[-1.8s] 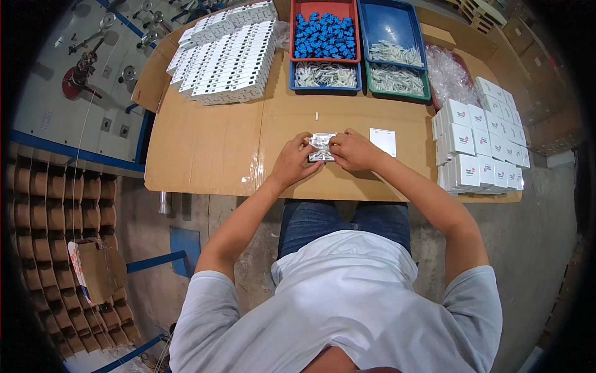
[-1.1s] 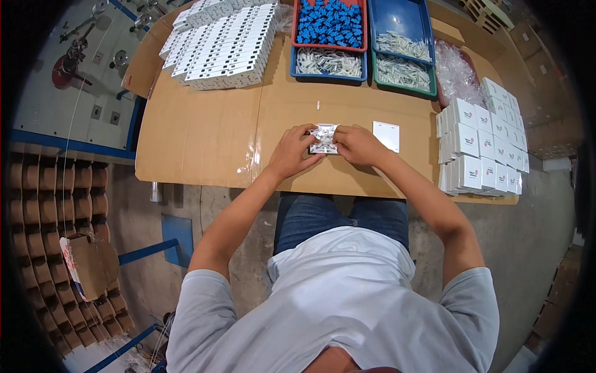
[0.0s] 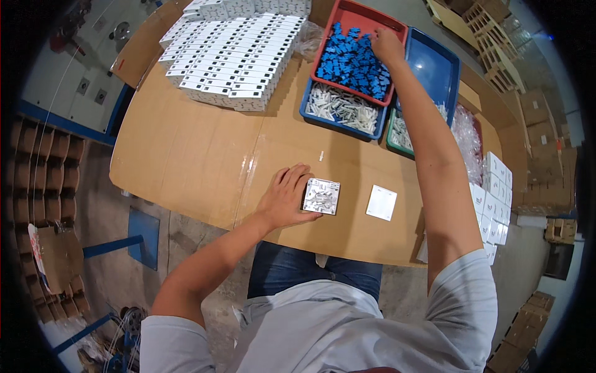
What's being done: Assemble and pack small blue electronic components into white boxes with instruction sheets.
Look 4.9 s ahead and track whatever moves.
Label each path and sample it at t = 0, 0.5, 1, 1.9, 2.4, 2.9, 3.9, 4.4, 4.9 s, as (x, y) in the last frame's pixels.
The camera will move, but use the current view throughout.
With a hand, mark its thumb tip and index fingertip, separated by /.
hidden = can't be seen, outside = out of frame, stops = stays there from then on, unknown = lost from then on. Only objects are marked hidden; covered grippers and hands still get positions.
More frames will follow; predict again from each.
small blue connector: hidden (379, 32) (403, 139) (343, 178) (315, 185) (313, 184) (316, 182) (316, 182) (315, 177)
left hand: (318, 214)/(311, 176) (321, 215)/(315, 178) (317, 213)/(309, 173) (319, 212)/(309, 171) (320, 214)/(310, 173) (320, 213)/(310, 172) (318, 213)/(311, 174) (316, 210)/(311, 171) (317, 195)/(313, 172)
right hand: (369, 36)/(374, 31) (373, 33)/(377, 30) (385, 147)/(401, 145) (349, 181)/(348, 171) (317, 190)/(316, 179) (316, 189)/(315, 178) (326, 152)/(325, 150) (382, 181)/(392, 177) (376, 200)/(391, 192)

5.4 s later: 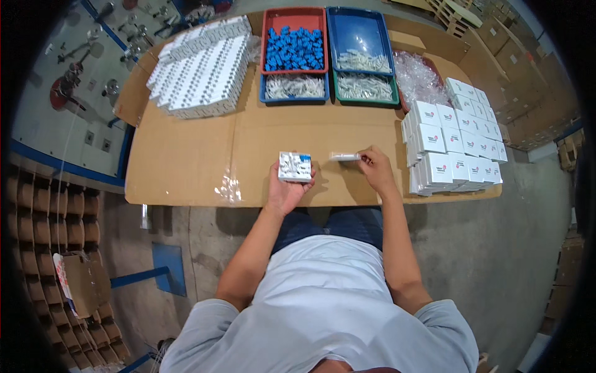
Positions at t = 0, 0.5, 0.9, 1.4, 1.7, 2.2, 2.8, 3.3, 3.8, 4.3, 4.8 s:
white plastic box base: (295, 167) (311, 174) (309, 177) (307, 176) (306, 173) (308, 178) (314, 187) (302, 181) (305, 183) (308, 181) (307, 175)
white box lid with logo: (346, 157) (350, 161) (322, 169) (314, 174) (315, 175) (316, 176) (319, 188) (312, 179) stops
small blue connector: (304, 158) (321, 165) hidden hidden hidden hidden hidden hidden hidden hidden hidden
left hand: (277, 158)/(298, 150) (294, 163)/(316, 156) (297, 164)/(320, 163) (300, 164)/(323, 166) (301, 164)/(322, 166) (303, 166)/(326, 168) (321, 188)/(326, 184) (296, 170)/(318, 172) (301, 172)/(322, 171) (300, 171)/(321, 171) (309, 179)/(322, 177)
right hand: (354, 162)/(357, 156) (352, 150)/(351, 139) (318, 185)/(321, 147) (312, 191)/(310, 155) (312, 192)/(309, 157) (314, 193)/(309, 158) (321, 183)/(318, 167) (317, 199)/(314, 166) (319, 198)/(311, 169) stops

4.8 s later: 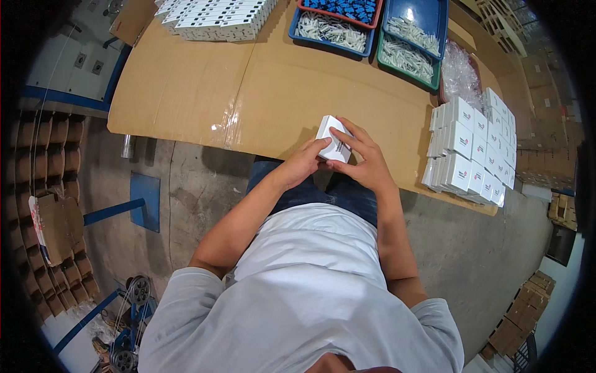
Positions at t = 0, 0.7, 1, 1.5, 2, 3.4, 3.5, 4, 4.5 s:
white plastic box base: (326, 133) (341, 160) (337, 129) (339, 135) (336, 139) (358, 140) (351, 133) (349, 125) (355, 133)
white box lid with logo: (336, 140) (346, 164) (337, 126) (335, 145) (332, 148) (347, 151) (341, 146) (341, 133) hidden
left hand: (328, 138)/(339, 139) (342, 162)/(348, 159) (328, 136)/(333, 130) (326, 142)/(325, 124) (323, 143)/(323, 129) (338, 140)/(338, 120) (334, 133)/(331, 116) (336, 133)/(333, 118) (300, 119)/(314, 120)
right hand: (333, 163)/(333, 129) (347, 148)/(347, 142) (355, 137)/(353, 127) (345, 148)/(346, 131) (343, 146)/(344, 134) (358, 153)/(363, 135) (354, 149)/(357, 133) (353, 139)/(361, 124) (355, 130)/(355, 121)

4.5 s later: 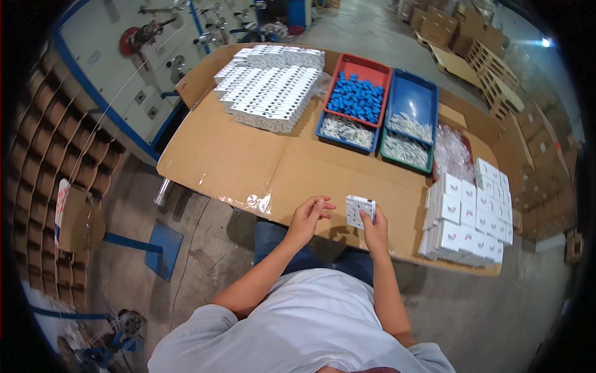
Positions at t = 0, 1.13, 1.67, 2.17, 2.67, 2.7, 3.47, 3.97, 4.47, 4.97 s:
white plastic box base: (359, 212) (298, 56) (298, 57) (317, 55) (312, 59) (312, 59) (312, 59) hidden hidden hidden
left hand: (319, 198)/(330, 201) (233, 224)/(244, 223) (232, 224)/(243, 221) (234, 222)/(241, 222) (234, 215)/(243, 215) (234, 216)/(243, 215) (276, 214)/(283, 219) (323, 259)/(320, 258) (323, 250)/(316, 255) (324, 249)/(319, 254)
right hand: (361, 211)/(362, 204) (304, 56)/(313, 52) (302, 59)/(312, 58) (305, 60)/(314, 59) (304, 91)/(308, 91) (306, 99)/(310, 100) (364, 235)/(363, 235) (385, 224)/(383, 223) (497, 231)/(500, 232) (488, 228)/(495, 236)

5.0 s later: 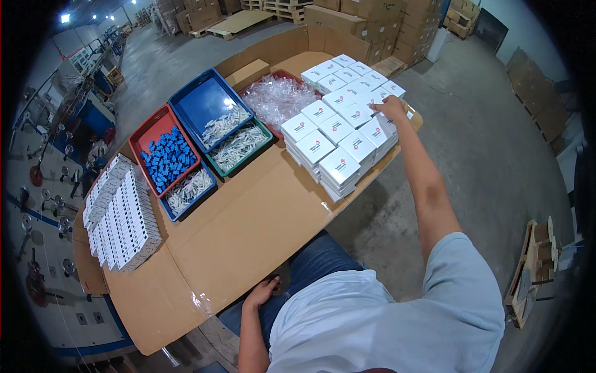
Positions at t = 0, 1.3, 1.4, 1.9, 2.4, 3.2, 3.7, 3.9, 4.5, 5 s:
white plastic box base: hidden (348, 163) (339, 169) (295, 221) (272, 226) (265, 229) (260, 228) (262, 230) (260, 232) (248, 236)
white box lid with logo: (386, 108) (346, 159) (337, 165) (303, 221) (279, 224) (273, 227) (265, 226) (266, 228) (267, 231) (254, 234)
left hand: (277, 277)/(281, 281) (291, 247)/(305, 240) (294, 241)/(306, 234) (274, 211)/(300, 201) (251, 220)/(268, 208) (257, 223)/(276, 219) (268, 231)/(242, 211) (265, 230)/(244, 211) (252, 228)/(269, 221) (240, 233)/(255, 221)
right hand: (370, 107)/(384, 103) (358, 155)/(364, 144) (347, 161)/(353, 149) (302, 204)/(292, 187) (288, 229)/(274, 216) (271, 251)/(261, 215) (282, 250)/(257, 217) (280, 253)/(256, 217) (264, 254)/(253, 215) (257, 258)/(238, 221)

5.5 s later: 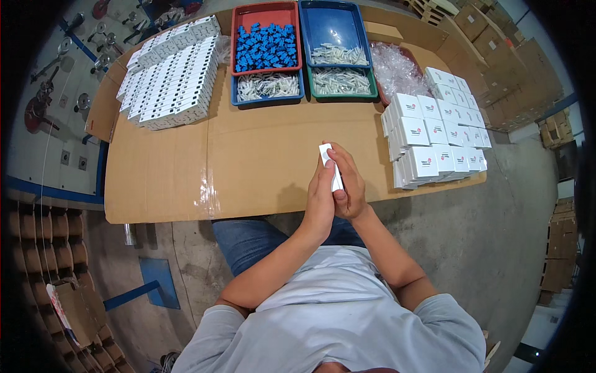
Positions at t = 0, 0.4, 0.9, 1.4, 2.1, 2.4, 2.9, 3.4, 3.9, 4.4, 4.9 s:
white plastic box base: (330, 167) (330, 168) (322, 173) (320, 176) (316, 179) (315, 179) (301, 187) (309, 199) (318, 201) (291, 188) (280, 160)
white box lid with logo: (337, 171) (339, 173) (328, 172) (327, 178) (325, 176) (320, 172) (313, 185) (314, 189) (324, 178) (333, 177) (325, 158)
left hand: (324, 162)/(338, 161) (325, 163)/(337, 164) (321, 178)/(310, 147) (315, 171)/(332, 173) (310, 172)/(329, 171) (304, 169)/(318, 166) (289, 166)/(317, 170) (294, 177)/(318, 174) (294, 184)/(320, 178) (289, 190)/(278, 170) (289, 182)/(257, 153)
right hand: (337, 192)/(332, 150) (345, 190)/(333, 152) (325, 187)/(321, 153) (316, 193)/(315, 162) (325, 185)/(317, 160) (323, 191)/(320, 150) (307, 210)/(309, 167) (317, 207)/(314, 177) (335, 201)/(320, 175) (338, 176)/(341, 160) (328, 167)/(332, 150)

